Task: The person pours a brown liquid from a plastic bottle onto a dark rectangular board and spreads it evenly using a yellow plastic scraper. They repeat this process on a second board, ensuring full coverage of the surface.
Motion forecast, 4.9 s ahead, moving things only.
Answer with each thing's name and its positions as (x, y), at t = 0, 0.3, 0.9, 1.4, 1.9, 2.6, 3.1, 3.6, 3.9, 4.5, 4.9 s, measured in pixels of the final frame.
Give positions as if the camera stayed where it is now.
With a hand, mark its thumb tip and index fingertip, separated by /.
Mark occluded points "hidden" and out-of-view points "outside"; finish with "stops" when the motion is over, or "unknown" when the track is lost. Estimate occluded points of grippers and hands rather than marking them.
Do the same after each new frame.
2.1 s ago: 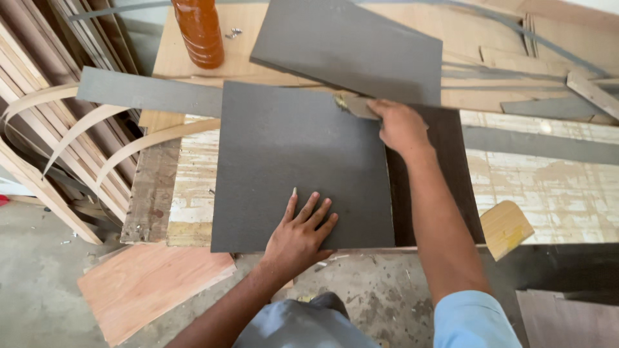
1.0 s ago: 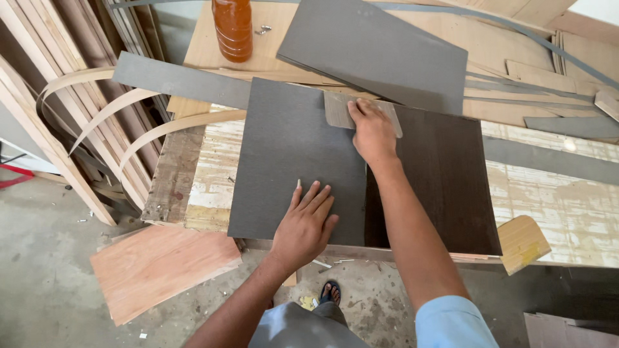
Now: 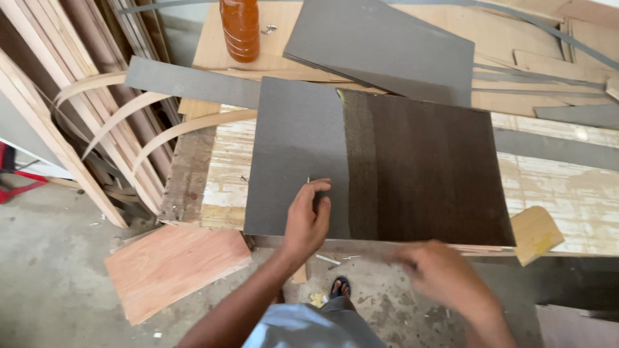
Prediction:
gray flat glue scraper: (377, 252) (349, 110) (326, 99) (346, 245) (339, 110) (347, 117) (473, 130) (582, 111) (370, 143) (342, 170) (461, 163)
left hand: (325, 205)/(329, 196) (319, 246)/(311, 210) (306, 245)/(308, 212) (307, 249)/(288, 194) (306, 247)/(292, 193) (303, 247)/(292, 195) (300, 247)/(290, 193) (306, 246)/(289, 194) (316, 251)/(292, 194) (309, 236)/(272, 188) (259, 189)/(236, 194)
right hand: (407, 272)/(386, 262) (369, 138)/(350, 111) (350, 114)/(336, 101) (378, 261)/(348, 245) (365, 132)/(363, 128) (376, 118)/(347, 123) (510, 131)/(471, 138) (576, 131)/(571, 121) (407, 150)/(385, 145) (374, 164)/(342, 172) (496, 163)/(460, 176)

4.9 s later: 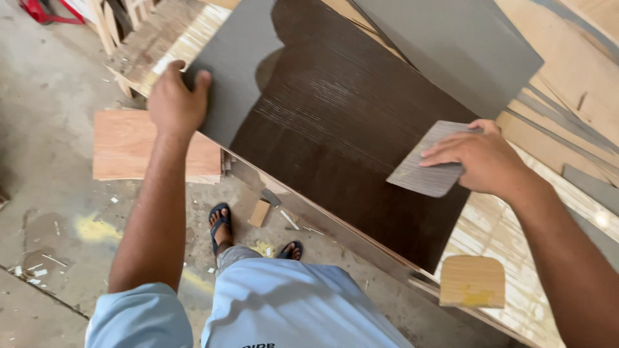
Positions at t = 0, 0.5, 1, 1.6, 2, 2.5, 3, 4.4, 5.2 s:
gray flat glue scraper: (433, 160) (521, 212) (283, 119) (307, 160) (417, 230) (487, 281) (476, 140) outside (219, 25)
dark rectangular laminate board: (339, 121) (339, 121) (339, 121) (339, 121) (339, 121) (339, 121) (351, 128) (327, 114) (319, 104)
left hand: (206, 78)/(185, 75) (201, 71)/(182, 81) (201, 70)/(187, 81) (202, 71)/(188, 80) (201, 70)/(187, 77) (198, 73)/(186, 77) (218, 59)/(197, 66) (209, 64)/(196, 70) (184, 42)/(194, 58)
right hand: (470, 178)/(424, 174) (548, 219)/(508, 208) (322, 141)/(308, 132) (327, 169)/(294, 171) (454, 253)/(409, 242) (505, 295)/(491, 293) (469, 160)/(480, 142) outside (229, 50)/(231, 42)

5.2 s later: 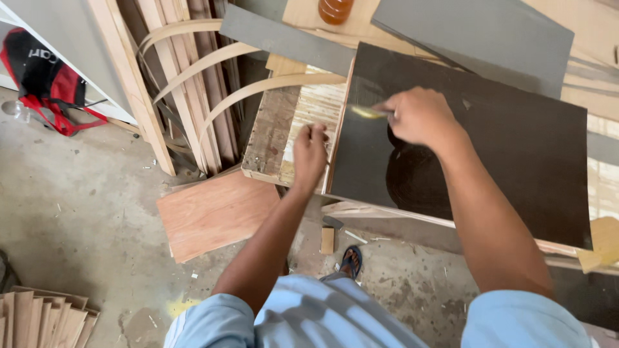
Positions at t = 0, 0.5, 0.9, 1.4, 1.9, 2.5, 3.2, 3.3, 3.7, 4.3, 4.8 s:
gray flat glue scraper: (373, 111) (358, 220) (440, 128) (497, 113) (352, 111) (420, 144) (331, 138) (314, 148) (413, 150) (379, 216) (392, 189)
left hand: (324, 130)/(327, 140) (343, 133)/(342, 132) (343, 131)/(342, 139) (340, 132)/(338, 138) (333, 173)/(336, 171) (331, 183)/(330, 186) (320, 182)/(325, 181) (302, 176)/(307, 176) (327, 168)/(328, 170) (331, 173)/(330, 176) (332, 172)/(328, 179)
right hand: (395, 130)/(382, 121) (382, 230)/(385, 231) (472, 155)/(455, 141) (496, 122)/(503, 128) (353, 100)/(354, 100) (440, 161)/(423, 156) (342, 157)/(347, 156) (320, 158)/(329, 158) (436, 180)/(429, 175) (408, 239)/(393, 228) (424, 215)/(407, 195)

